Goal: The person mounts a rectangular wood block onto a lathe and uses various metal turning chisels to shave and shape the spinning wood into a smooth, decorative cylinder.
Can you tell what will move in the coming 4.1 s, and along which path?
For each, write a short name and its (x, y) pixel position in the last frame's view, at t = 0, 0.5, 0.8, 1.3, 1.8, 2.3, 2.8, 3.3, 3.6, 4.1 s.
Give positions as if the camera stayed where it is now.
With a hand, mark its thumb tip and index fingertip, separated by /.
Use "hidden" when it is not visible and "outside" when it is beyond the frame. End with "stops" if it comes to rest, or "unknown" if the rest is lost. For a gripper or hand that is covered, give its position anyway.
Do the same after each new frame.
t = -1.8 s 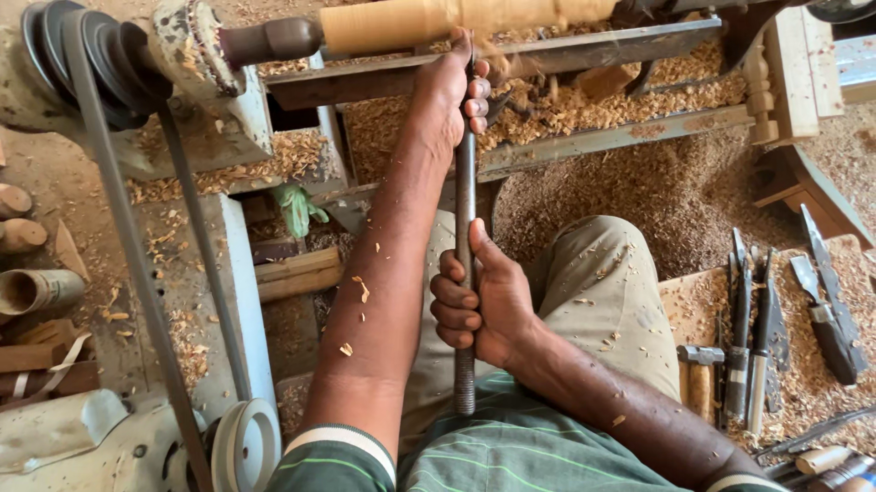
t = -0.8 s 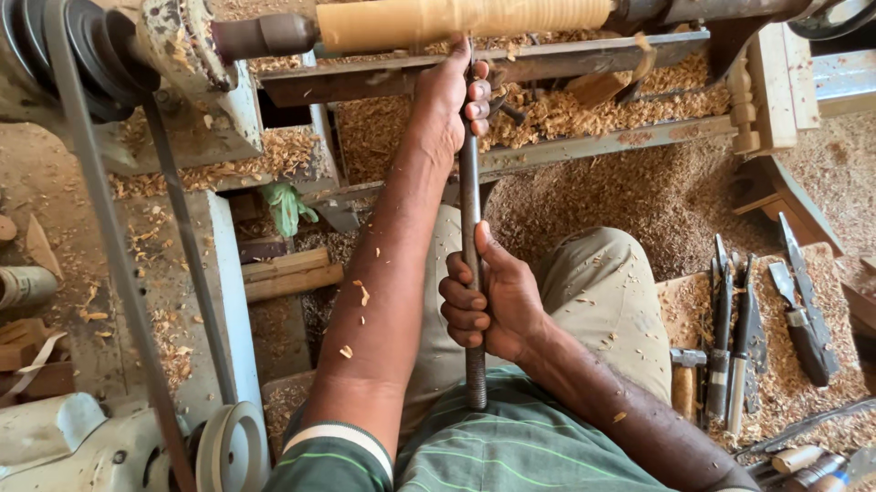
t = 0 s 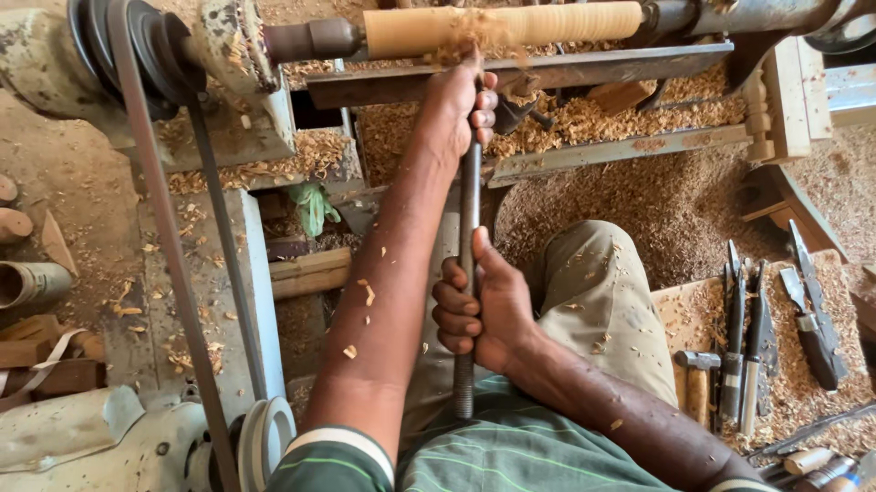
long metal turning chisel: (469, 230) (461, 230) (440, 233) (475, 221) (448, 229) (431, 232) (424, 237) (418, 237) (416, 242) (409, 244)
left hand: (472, 54)/(491, 83) (456, 48)/(476, 87) (452, 50)/(472, 85) (493, 48)/(510, 81) (447, 46)/(469, 86) (439, 54)/(458, 91) (432, 57)/(451, 89) (428, 60)/(443, 89) (420, 66)/(438, 96) (414, 60)/(428, 90)
right hand: (487, 228)/(467, 283) (476, 232)/(457, 286) (455, 236)/(430, 289) (489, 224)/(464, 274) (462, 234)/(439, 290) (446, 233)/(425, 292) (440, 232)/(418, 291) (434, 232)/(412, 294) (432, 236)/(413, 297) (421, 235)/(403, 299)

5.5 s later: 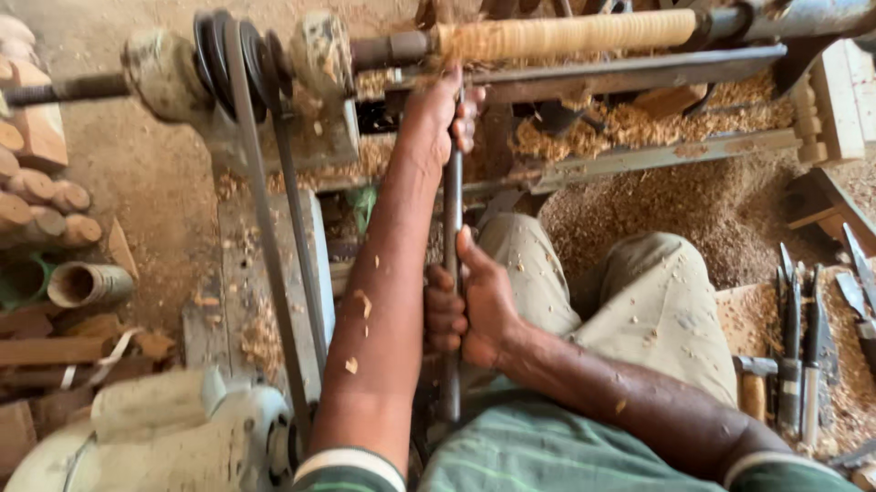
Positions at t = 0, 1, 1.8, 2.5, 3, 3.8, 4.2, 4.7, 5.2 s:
long metal turning chisel: (453, 239) (456, 237) (454, 240) (462, 239) (497, 233) (498, 231) (475, 230) (517, 229) (535, 226)
left hand: (455, 62)/(476, 94) (459, 65)/(480, 100) (447, 68)/(473, 98) (460, 65)/(484, 101) (495, 64)/(514, 95) (483, 71)/(507, 101) (456, 71)/(485, 103) (501, 68)/(528, 99) (523, 62)/(547, 96)
right hand: (470, 228)/(454, 286) (476, 229)/(463, 288) (476, 227)/(466, 288) (486, 228)/(473, 289) (523, 224)/(515, 282) (522, 227)/(521, 285) (500, 228)/(501, 288) (544, 223)/(543, 281) (563, 218)/(562, 277)

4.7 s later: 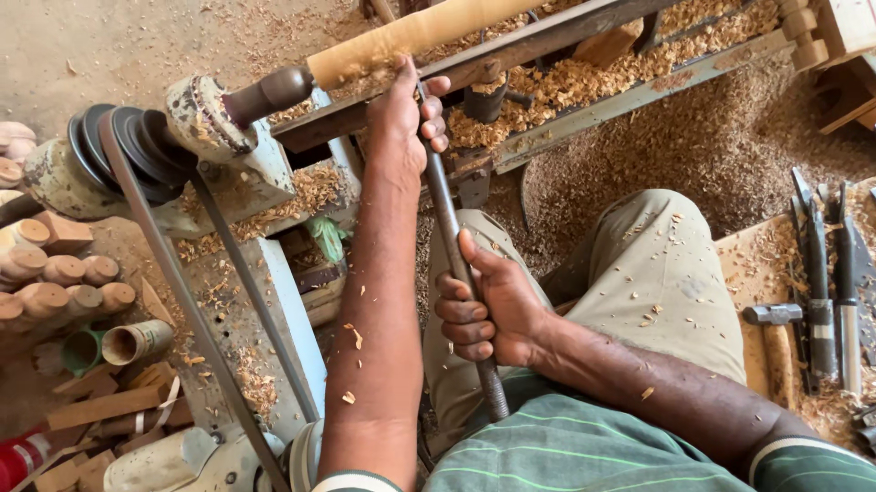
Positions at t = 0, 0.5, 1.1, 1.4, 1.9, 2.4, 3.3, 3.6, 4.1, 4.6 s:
long metal turning chisel: (450, 235) (471, 227) (433, 241) (432, 241) (479, 224) (512, 215) (519, 213) (540, 205) (568, 196) (595, 182)
left hand: (403, 62)/(441, 87) (425, 49)/(462, 78) (378, 68)/(413, 89) (375, 66)/(418, 94) (433, 44)/(469, 74) (467, 34)/(502, 65) (474, 27)/(510, 60) (496, 29)/(520, 46) (532, 21)/(556, 42) (558, 4)/(587, 31)
right hand: (468, 228)/(473, 293) (489, 217)/(494, 282) (449, 232)/(456, 298) (450, 234)/(458, 299) (499, 219)/(506, 282) (533, 206)/(540, 269) (543, 200)/(550, 264) (563, 195)/(571, 259) (594, 183)/(602, 244) (624, 170)/(630, 232)

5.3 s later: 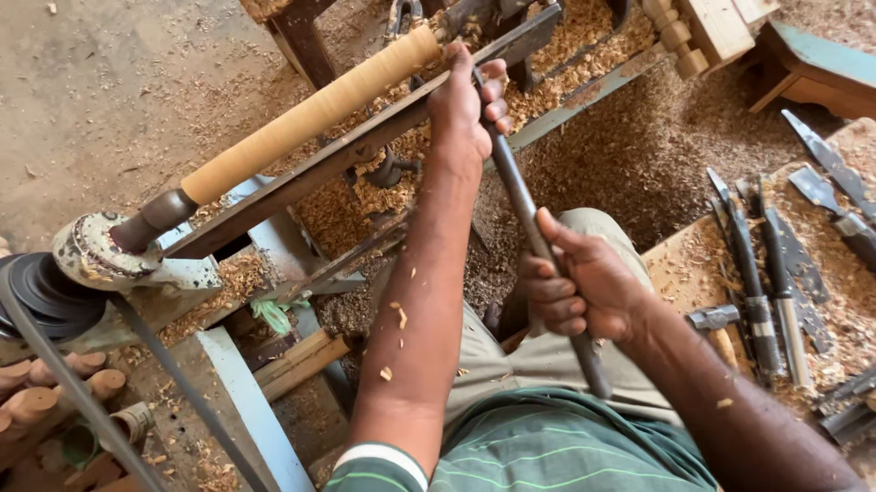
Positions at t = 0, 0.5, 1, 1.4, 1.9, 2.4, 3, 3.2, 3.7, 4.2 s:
long metal turning chisel: (527, 216) (673, 284) (661, 317) (648, 255) stops
curved metal calipers: hidden hidden hidden hidden (424, 151) (446, 142) (514, 154) (538, 85) outside (346, 47)
left hand: (459, 52)/(500, 74) (306, 67)/(302, 123) (306, 79)/(308, 118) (308, 68)/(305, 103) (317, 63)/(307, 109) (320, 57)/(311, 98) (384, 105)/(357, 104) (533, 156)/(492, 116) (460, 46)/(456, 55) (367, 101)/(365, 103)
right hand: (546, 209)/(556, 271) (684, 316)/(694, 352) (661, 341)/(680, 367) (450, 164)/(468, 169) (470, 157)/(478, 156) (455, 150)/(449, 154) (532, 146)/(546, 138) (524, 58)/outside outside (303, 12)/outside

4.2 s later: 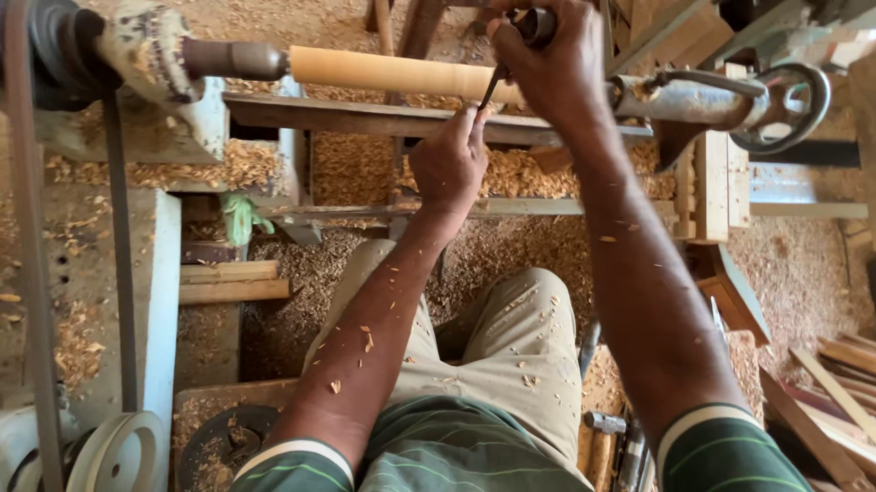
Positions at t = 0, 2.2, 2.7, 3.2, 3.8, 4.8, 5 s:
long metal turning chisel: (587, 353) (590, 395) (596, 363) (517, 279) (510, 270) (554, 276) (547, 275)
curved metal calipers: (504, 61) hidden (494, 166) hidden hidden hidden hidden
right hand: (507, 16)/(511, 5) (557, 349)/(571, 341) (581, 368)/(579, 363) (524, 304)/(524, 258) (521, 283)/(522, 242) (567, 286)/(564, 245) (562, 285)/(557, 244)

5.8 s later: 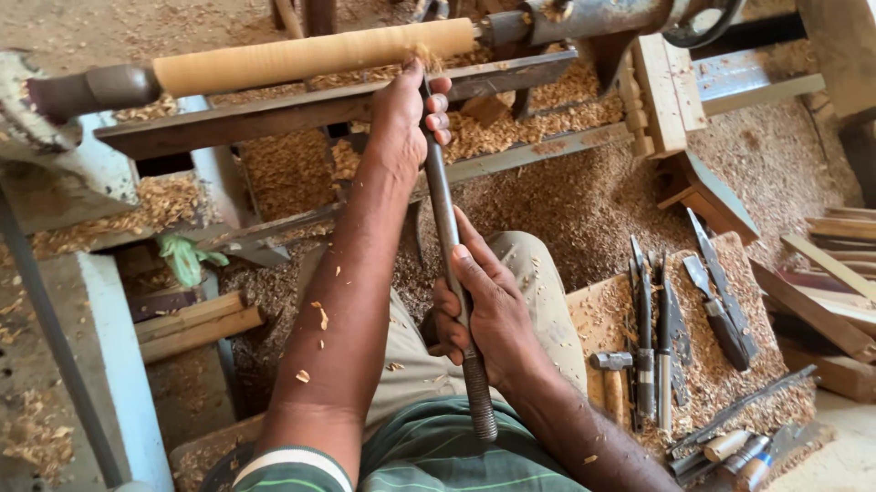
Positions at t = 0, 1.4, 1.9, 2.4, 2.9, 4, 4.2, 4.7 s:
long metal turning chisel: (449, 246) (506, 229) (457, 241) (432, 251) (434, 251) (396, 257) (381, 261) (345, 271)
left hand: (412, 58)/(443, 85) (464, 45)/(496, 76) (418, 55)/(447, 81) (389, 59)/(420, 85) (395, 63)/(425, 86) (358, 64)/(388, 89) (345, 68)/(374, 91) (312, 68)/(341, 96)
right hand: (460, 254)/(454, 209) (526, 221)/(498, 254) (466, 231)/(445, 272) (438, 238)/(415, 282) (437, 236)/(416, 281) (398, 247)/(376, 295) (378, 250)/(358, 300) (342, 265)/(318, 315)

